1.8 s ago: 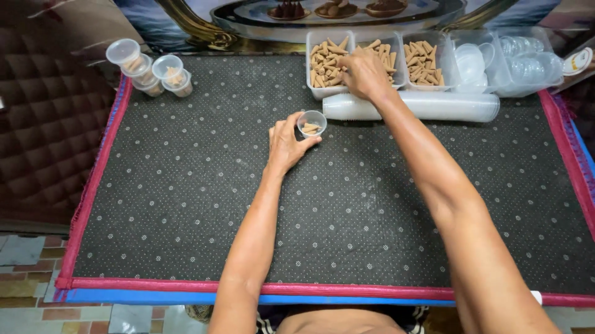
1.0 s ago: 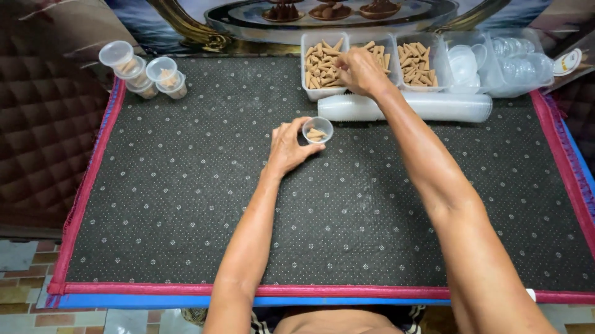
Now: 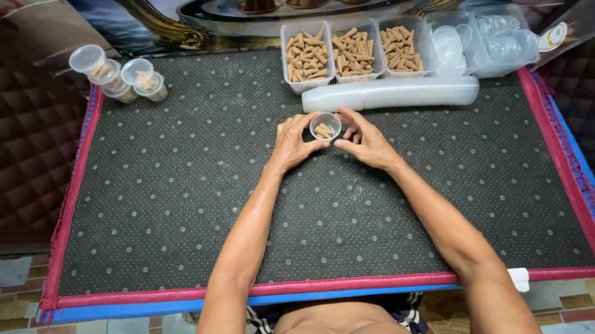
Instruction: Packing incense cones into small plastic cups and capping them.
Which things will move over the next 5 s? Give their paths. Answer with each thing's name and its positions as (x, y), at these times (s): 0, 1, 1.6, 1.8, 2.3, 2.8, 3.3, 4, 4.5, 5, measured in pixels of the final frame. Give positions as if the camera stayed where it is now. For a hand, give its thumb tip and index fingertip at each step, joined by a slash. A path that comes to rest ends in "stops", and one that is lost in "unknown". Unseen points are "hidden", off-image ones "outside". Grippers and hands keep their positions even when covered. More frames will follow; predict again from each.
clear round plastic lid: hidden hidden hidden hidden hidden hidden hidden (463, 33) (350, 120) (343, 129)
clear round plastic lid: hidden hidden hidden hidden hidden hidden hidden (463, 33) (350, 120) (343, 129)
left hand: (329, 149)/(319, 113) (327, 144)/(318, 116) (327, 143)/(317, 119) (325, 143)/(317, 118) (324, 140)/(317, 117) (323, 140)/(316, 117) (323, 141)/(316, 118) (324, 141)/(316, 118) (326, 146)/(318, 120) (332, 133)/(336, 123)
right hand: (337, 144)/(340, 107) (332, 140)/(337, 118) (332, 139)/(336, 118) (354, 118)/(352, 110) (441, 52)/(462, 42) (457, 27)/(463, 28) (455, 35)/(470, 39) (473, 23)/(474, 21) (358, 104)/(352, 105) (344, 113)/(336, 115)

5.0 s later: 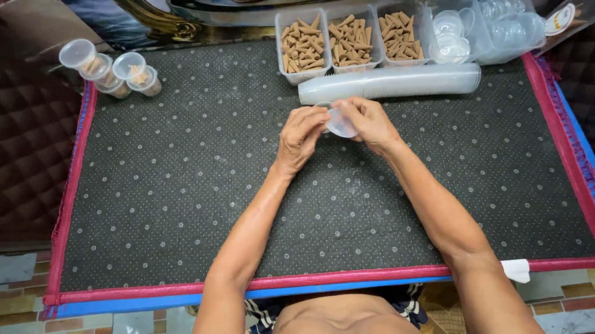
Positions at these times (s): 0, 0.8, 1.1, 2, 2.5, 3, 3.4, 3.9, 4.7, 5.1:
clear round plastic lid: (341, 122) (321, 113) (315, 101) (329, 114) (328, 114) (325, 113) stops
clear round plastic lid: (341, 122) (342, 93) (431, 33) hidden hidden hidden hidden hidden hidden hidden
left hand: (329, 126)/(333, 116) (307, 108)/(308, 105) (307, 112)/(308, 108) (314, 116)/(314, 104) (318, 115)/(313, 99) (315, 112)/(310, 98) (314, 114)/(310, 100) (316, 112)/(306, 93) stops
right hand: (342, 104)/(333, 107) (357, 93)/(352, 85) (444, 38)/(451, 32) (343, 96)/(339, 86) (339, 102)/(338, 99) (335, 104)/(330, 102) (333, 107)/(331, 98) (337, 103)/(335, 98) (337, 102)/(336, 98) (339, 98)/(337, 96)

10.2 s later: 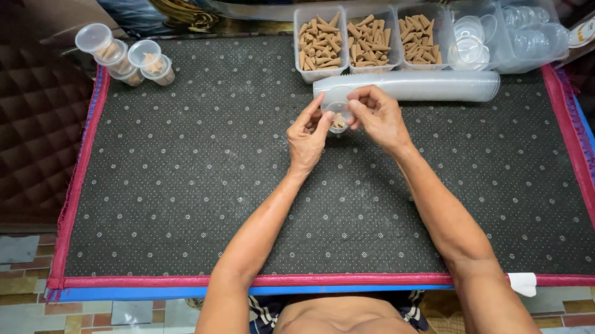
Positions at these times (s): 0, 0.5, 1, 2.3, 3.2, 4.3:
small clear plastic cup with incense cones: (338, 122) (338, 122) (338, 122) (338, 122) (338, 120) (315, 105)
clear round plastic lid: (337, 110) (339, 114) (335, 114) (336, 111) (371, 76) (346, 103)
left hand: (331, 115)/(320, 94) (333, 116)/(326, 96) (328, 113)/(319, 92) (330, 115)/(318, 93) (351, 135)/(325, 99) (334, 118)/(302, 89)
right hand: (350, 102)/(348, 96) (353, 100)/(350, 94) (348, 105)/(347, 99) (349, 105)/(349, 96) (387, 82)/(386, 76) (361, 99)/(358, 91)

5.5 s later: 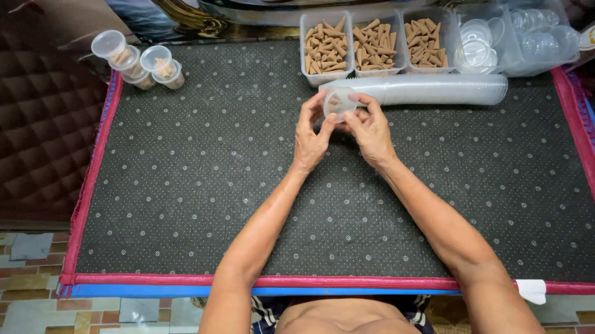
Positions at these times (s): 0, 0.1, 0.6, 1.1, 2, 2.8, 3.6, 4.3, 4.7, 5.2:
small clear plastic cup with incense cones: (337, 105) (338, 103) (330, 117) (329, 124) (340, 113) stops
clear round plastic lid: (340, 104) (340, 103) (330, 118) (330, 124) (340, 112) stops
left hand: (338, 115)/(323, 90) (331, 110)/(322, 89) (311, 101)/(322, 94) (316, 107)/(330, 104) (334, 111)/(322, 97) (334, 111)/(324, 94) stops
right hand: (345, 112)/(351, 93) (348, 111)/(354, 92) (341, 119)/(340, 100) (339, 121)/(332, 105) (337, 121)/(354, 100) (349, 106)/(351, 91) (345, 110)/(350, 93) (356, 105)/(354, 91) (334, 122)/(352, 97) (351, 104)/(349, 90)

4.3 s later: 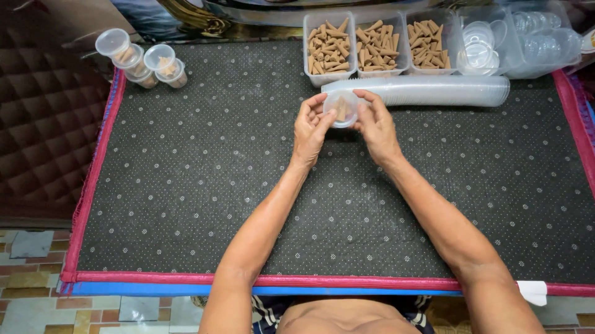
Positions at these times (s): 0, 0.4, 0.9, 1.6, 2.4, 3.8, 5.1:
right hand: (360, 106)/(358, 92) (338, 123)/(355, 98) (355, 105)/(353, 91) (345, 114)/(356, 96) (353, 109)/(354, 95) (347, 111)/(356, 91) (341, 123)/(355, 96)

